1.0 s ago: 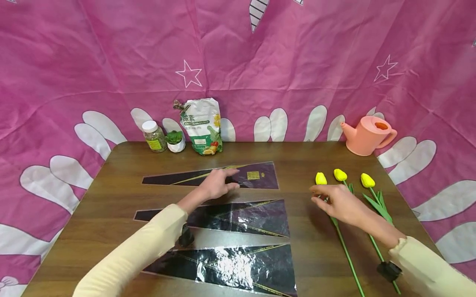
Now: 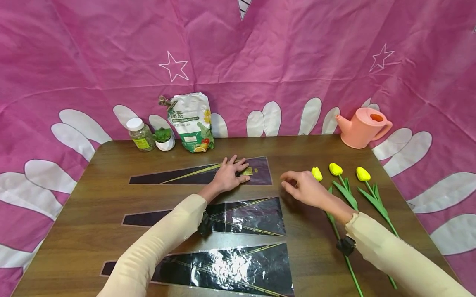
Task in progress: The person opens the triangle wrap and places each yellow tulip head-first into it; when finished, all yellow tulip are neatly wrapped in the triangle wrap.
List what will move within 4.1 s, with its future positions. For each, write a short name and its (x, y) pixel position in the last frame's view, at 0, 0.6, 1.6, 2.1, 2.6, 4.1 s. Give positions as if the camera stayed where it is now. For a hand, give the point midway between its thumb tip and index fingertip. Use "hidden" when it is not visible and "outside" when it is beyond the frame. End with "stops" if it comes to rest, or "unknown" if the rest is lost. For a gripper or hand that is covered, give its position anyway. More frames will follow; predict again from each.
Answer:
right hand: (280, 183) (277, 168) (272, 164) (279, 162) (326, 196) (322, 199)

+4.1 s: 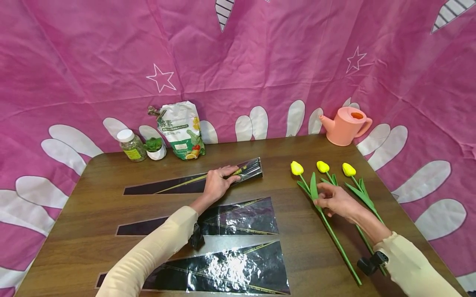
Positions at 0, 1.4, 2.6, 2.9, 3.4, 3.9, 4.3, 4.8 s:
yellow tulip: (322, 214) (318, 142) (304, 143) (300, 146) (292, 150) (285, 156) (279, 161) (274, 163)
right hand: (311, 196) (323, 131) (314, 133) (308, 137) (303, 141) (300, 146) (300, 148) (296, 153)

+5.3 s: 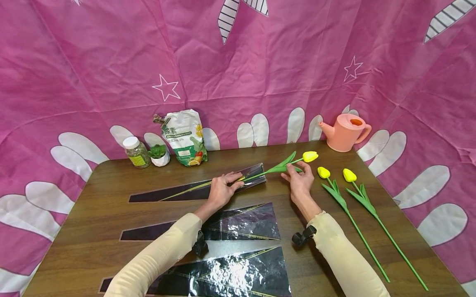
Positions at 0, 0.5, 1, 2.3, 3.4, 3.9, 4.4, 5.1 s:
yellow tulip: (269, 172) (262, 175) (257, 177) (246, 180) (244, 184) (244, 184) (241, 185) (231, 186)
right hand: (289, 163) (283, 167) (279, 170) (275, 173) (279, 182) (287, 175) (282, 175) (271, 179)

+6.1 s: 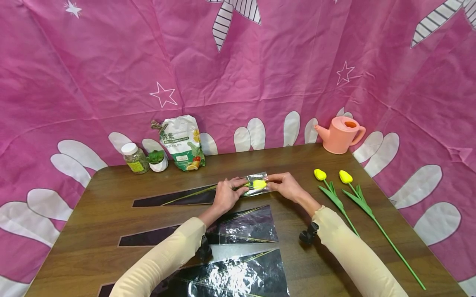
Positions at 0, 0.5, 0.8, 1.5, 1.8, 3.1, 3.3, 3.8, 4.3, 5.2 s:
left hand: (247, 185) (247, 185) (246, 185) (246, 184) (244, 183) (251, 224) (252, 226) (251, 225) stops
right hand: (264, 183) (263, 182) (262, 182) (262, 179) (272, 178) (284, 210) (283, 211) (280, 212) (272, 210) (270, 212)

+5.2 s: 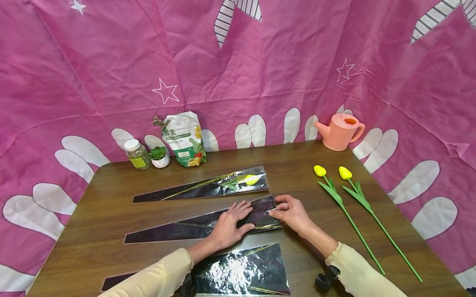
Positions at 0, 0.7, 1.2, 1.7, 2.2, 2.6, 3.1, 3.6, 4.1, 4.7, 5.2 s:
yellow tulip: (347, 214) (347, 214) (347, 214) (347, 214) (347, 214) (347, 214) (347, 214) (345, 213) (341, 213) (336, 216) (331, 214)
right hand: (271, 207) (271, 206) (271, 207) (272, 207) (277, 204) (308, 194) (339, 194) (337, 195) (333, 196) (329, 197) (326, 194)

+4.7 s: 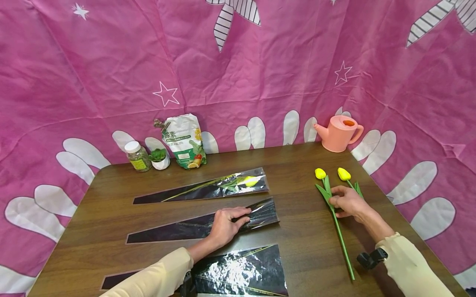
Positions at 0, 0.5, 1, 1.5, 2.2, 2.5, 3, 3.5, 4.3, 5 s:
yellow tulip: (335, 217) (331, 214) (326, 204) (329, 184) (306, 188) (299, 193) (291, 199) (285, 203) (284, 205) (273, 207)
right hand: (328, 198) (325, 195) (326, 185) (338, 172) (320, 177) (312, 183) (305, 190) (299, 195) (303, 196) (291, 202)

